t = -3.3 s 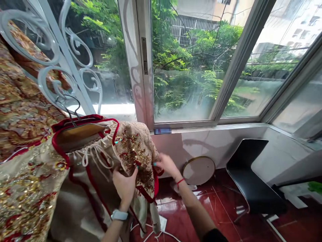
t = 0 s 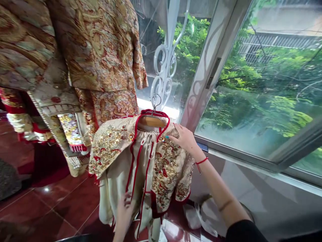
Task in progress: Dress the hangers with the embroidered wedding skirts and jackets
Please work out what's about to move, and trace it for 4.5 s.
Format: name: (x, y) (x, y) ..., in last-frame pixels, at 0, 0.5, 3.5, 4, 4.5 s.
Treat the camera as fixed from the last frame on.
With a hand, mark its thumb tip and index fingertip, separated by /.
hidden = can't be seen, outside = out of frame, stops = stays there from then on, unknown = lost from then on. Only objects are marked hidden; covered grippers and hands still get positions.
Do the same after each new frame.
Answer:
cream and gold embroidered jacket with red trim: (143, 158) (145, 162) (148, 161) (150, 162) (153, 163)
left hand: (133, 195)/(129, 192) (100, 170)/(101, 156) unknown
right hand: (168, 135)/(170, 123) (168, 134)/(171, 126) (157, 164)/(158, 155) unknown

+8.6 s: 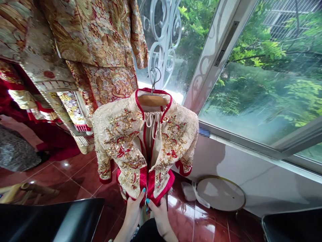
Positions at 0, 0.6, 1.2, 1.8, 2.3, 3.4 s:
right hand: (149, 200)/(154, 197) (150, 199)/(153, 195) (151, 199)/(154, 195) (150, 198)/(154, 193) (148, 193)/(151, 190) unknown

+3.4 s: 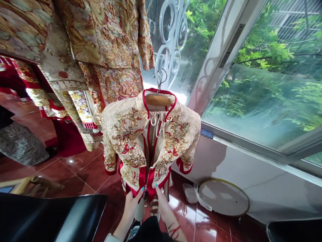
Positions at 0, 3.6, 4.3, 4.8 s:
left hand: (145, 188)/(142, 191) (146, 180)/(143, 179) (142, 181)/(139, 182) (145, 179)/(145, 181)

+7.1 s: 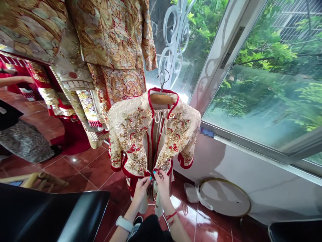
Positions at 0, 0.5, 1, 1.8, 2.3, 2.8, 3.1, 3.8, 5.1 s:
left hand: (153, 178)/(154, 180) (153, 178)/(155, 180) (151, 178)/(152, 179) (151, 178)/(152, 183) (149, 177)/(151, 179) (139, 182)/(136, 176) (146, 177)/(150, 175) (147, 176)/(147, 180) (149, 156)/(150, 158)

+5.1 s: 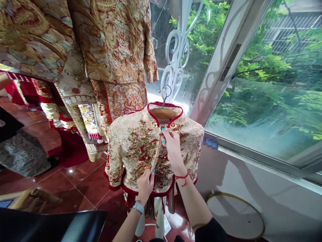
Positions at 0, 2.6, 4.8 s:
cream and gold embroidered jacket with red trim: (155, 151) (149, 159) (155, 152)
right hand: (162, 129)/(162, 136) (175, 167)/(174, 169) (180, 122)/(181, 115)

